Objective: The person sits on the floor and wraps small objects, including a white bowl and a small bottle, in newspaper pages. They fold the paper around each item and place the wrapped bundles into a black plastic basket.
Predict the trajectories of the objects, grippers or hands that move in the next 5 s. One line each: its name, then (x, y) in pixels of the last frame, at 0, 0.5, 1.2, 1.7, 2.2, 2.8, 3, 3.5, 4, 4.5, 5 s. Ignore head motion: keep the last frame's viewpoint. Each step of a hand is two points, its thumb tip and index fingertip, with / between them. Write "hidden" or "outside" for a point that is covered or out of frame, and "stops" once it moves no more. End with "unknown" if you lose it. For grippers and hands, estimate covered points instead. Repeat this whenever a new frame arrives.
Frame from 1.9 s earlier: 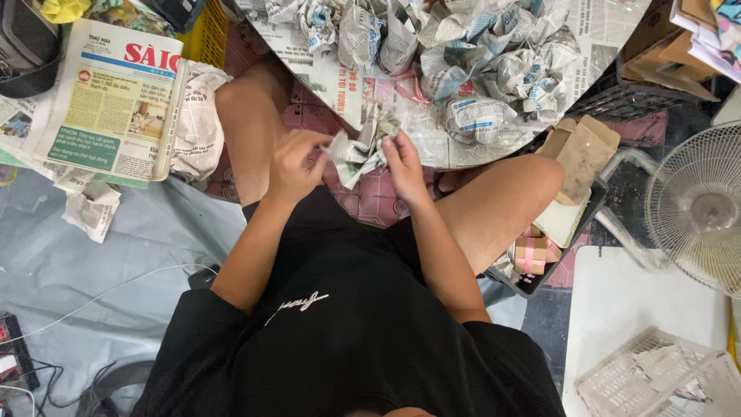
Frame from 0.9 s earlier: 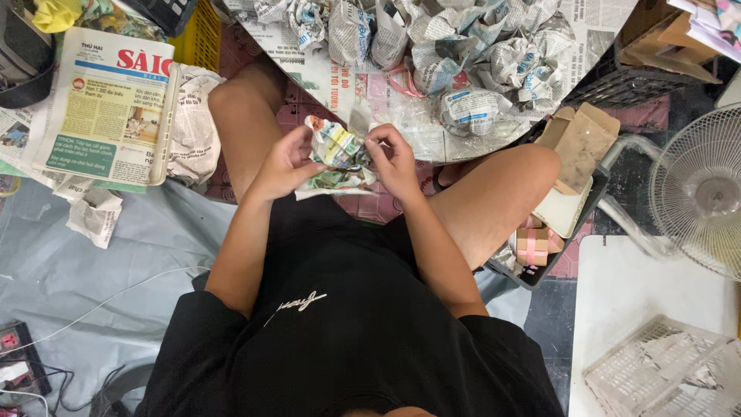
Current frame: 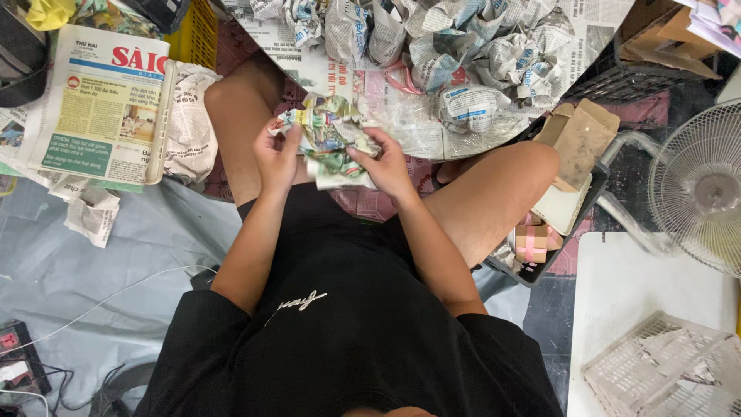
crumpled colorful newspaper sheet: (329, 139) (328, 139) (333, 124) (328, 113) (333, 109) (302, 154) (281, 174) (270, 189) (278, 174) (279, 192) (280, 199)
small clear glass bottle: hidden hidden hidden hidden (336, 95) (319, 161) hidden hidden hidden hidden hidden
left hand: (298, 127)/(297, 124) (317, 137)/(306, 122) (310, 102)/(301, 93) (309, 98)/(299, 88) (317, 95)/(308, 91) (294, 162)/(281, 145) (269, 185)/(271, 177) (264, 188)/(256, 174) (259, 185)/(267, 178) (268, 203)/(274, 178) (271, 218)/(274, 201)
right hand: (350, 153)/(358, 130) (351, 152)/(355, 139) outside outside (342, 101)/(347, 71) (322, 170)/(331, 148) (298, 179)/(308, 138) (303, 187)/(288, 168) (296, 184)/(289, 172) (296, 194)/(283, 176) (298, 214)/(293, 203)

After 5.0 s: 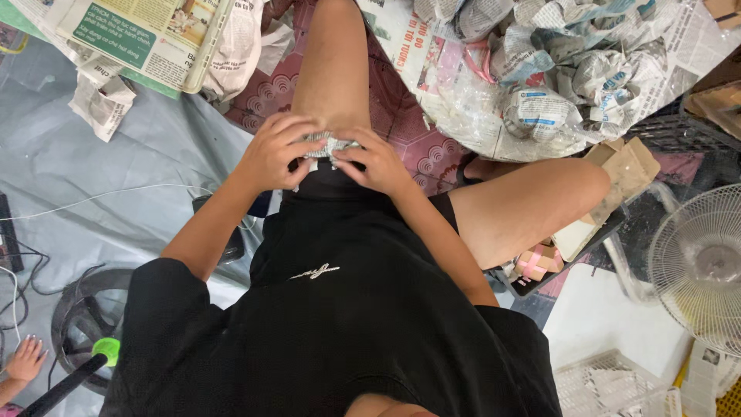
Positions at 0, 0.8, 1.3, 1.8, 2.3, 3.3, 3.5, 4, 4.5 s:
crumpled colorful newspaper sheet: (326, 146) (334, 162) (364, 131) (519, 15) outside outside outside outside outside
left hand: (312, 162)/(322, 146) (324, 176)/(332, 159) (357, 138)/(349, 97) (474, 34)/outside (447, 48)/(449, 14) (447, 53)/(453, 15) (442, 54)/(447, 17) outside outside
right hand: (339, 167)/(338, 154) (349, 178)/(343, 152) (384, 154)/(391, 130) (537, 54)/(566, 14) outside outside outside outside (384, 24)/outside

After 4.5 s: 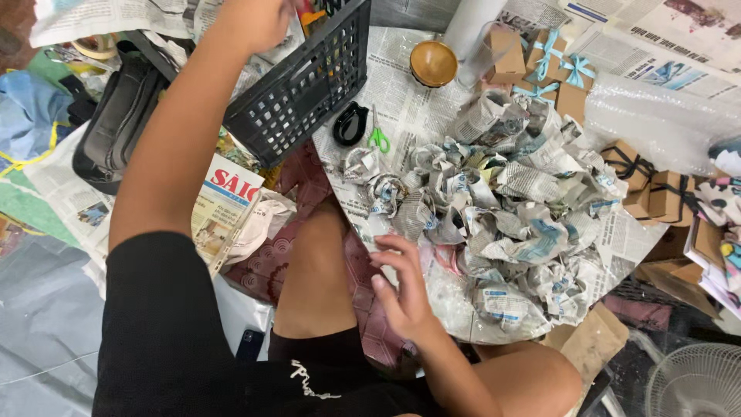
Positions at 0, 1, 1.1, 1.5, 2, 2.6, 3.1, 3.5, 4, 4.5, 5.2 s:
long newspaper strip with orange stripe: hidden hidden hidden hidden outside (411, 297) (401, 267) (403, 269) (385, 256) (375, 251) (359, 204)
left hand: (289, 9)/(289, 7) (331, 43)/(337, 34) (330, 43)/(337, 35) (320, 36)/(328, 28) outside (397, 349)/(397, 303) (387, 236)/(391, 227) (402, 267)/(403, 253) (379, 233)/(380, 226) (367, 223)/(365, 213) (341, 156)/(340, 148)
right hand: (377, 277)/(375, 255) (355, 257)/(358, 232) (355, 258)/(358, 232) (360, 261)/(363, 233) (380, 282)/(384, 256) (408, 301)/(414, 297) (432, 307)/(428, 300) (418, 313)/(436, 296) (392, 308)/(401, 285) (394, 305)/(409, 276) (398, 318)/(394, 302)

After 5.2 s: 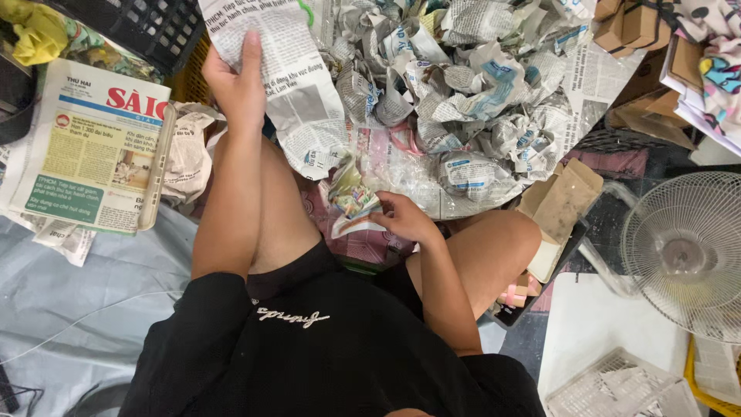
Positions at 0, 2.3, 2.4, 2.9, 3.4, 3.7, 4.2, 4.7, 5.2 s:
long newspaper strip with orange stripe: (295, 98) (342, 86) (345, 96) (271, 197) (243, 234) (263, 233) (278, 232) (275, 238) (287, 231)
brown bowl: hidden hidden outside (297, 202) (251, 254) (259, 256) (261, 233) (265, 235) (269, 242)
left hand: (251, 36)/(249, 27) (335, 67)/(338, 60) (330, 67)/(333, 60) (239, 162)/(241, 150) (219, 220)/(219, 205) (258, 237)/(260, 227) (256, 231)/(255, 226) (261, 231)/(257, 231) (268, 234)/(259, 235)
right hand: (371, 217)/(366, 203) outside outside (335, 223)/(336, 213) (301, 254)/(283, 249) (297, 248)/(281, 237) (328, 258)/(323, 226) (307, 248)/(309, 217) (333, 213)/(336, 204)

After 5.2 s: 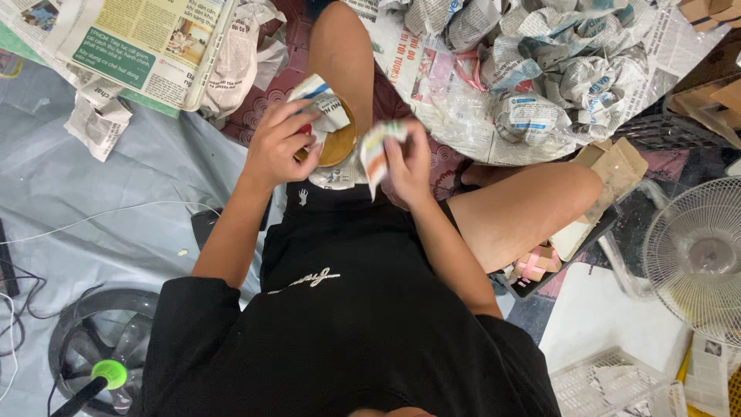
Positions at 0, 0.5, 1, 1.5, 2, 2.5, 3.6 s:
long newspaper strip with orange stripe: (342, 139) (316, 133) (313, 137) (325, 142) (408, 109) (451, 91) (451, 73)
brown bowl: (329, 137) (307, 151) (309, 148) (321, 158) (398, 124) (447, 103) (431, 99)
left hand: (317, 145)/(309, 143) (292, 137)/(295, 126) (300, 123)/(302, 95) (312, 140)/(309, 126) (383, 99)/(379, 98) (429, 89)/(417, 91) outside
right hand: (383, 141)/(388, 132) (320, 123)/(326, 103) (328, 127)/(314, 90) (349, 131)/(344, 109) (419, 130)/(453, 95) (440, 135)/(438, 112) (365, 119)/(356, 88)

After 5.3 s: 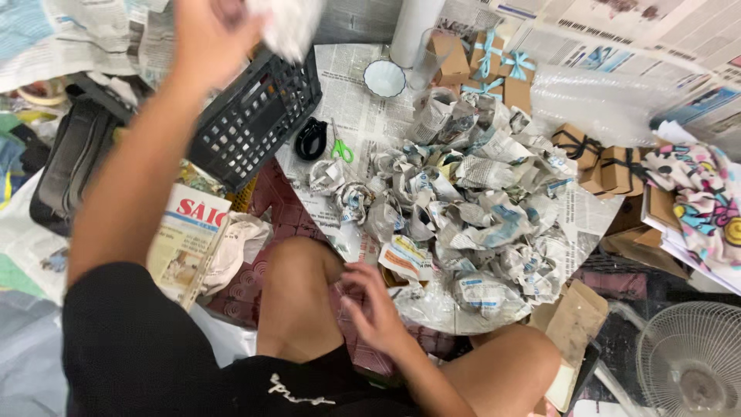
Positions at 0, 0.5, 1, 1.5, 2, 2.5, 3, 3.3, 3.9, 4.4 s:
newspaper sheet with blue panel: (287, 25) (388, 317) (392, 302) (368, 309) (368, 276) (364, 294) (305, 294) (305, 284) (305, 270) (294, 263)
white bowl: (384, 79) (384, 79) (384, 79) (384, 79) (384, 79) (384, 79) (384, 79) (384, 79) (384, 79) (366, 88)
left hand: (275, 23)/outside (378, 326)/(378, 310) (381, 301)/(379, 296) (327, 252)/(334, 272) (363, 277)/(364, 273) (333, 299)/(329, 277) (333, 302)/(316, 269) (348, 303)/(339, 260) (342, 279)/(340, 249) (338, 274)/(338, 253)
right hand: (347, 301)/(348, 276) (400, 312)/(393, 294) (407, 299)/(415, 301) (426, 307)/(395, 292) (367, 319)/(385, 280) (425, 279)/(418, 277) (373, 276)/(369, 273) (380, 244)/(383, 226) (375, 125)/(373, 119) (369, 121)/(363, 118)

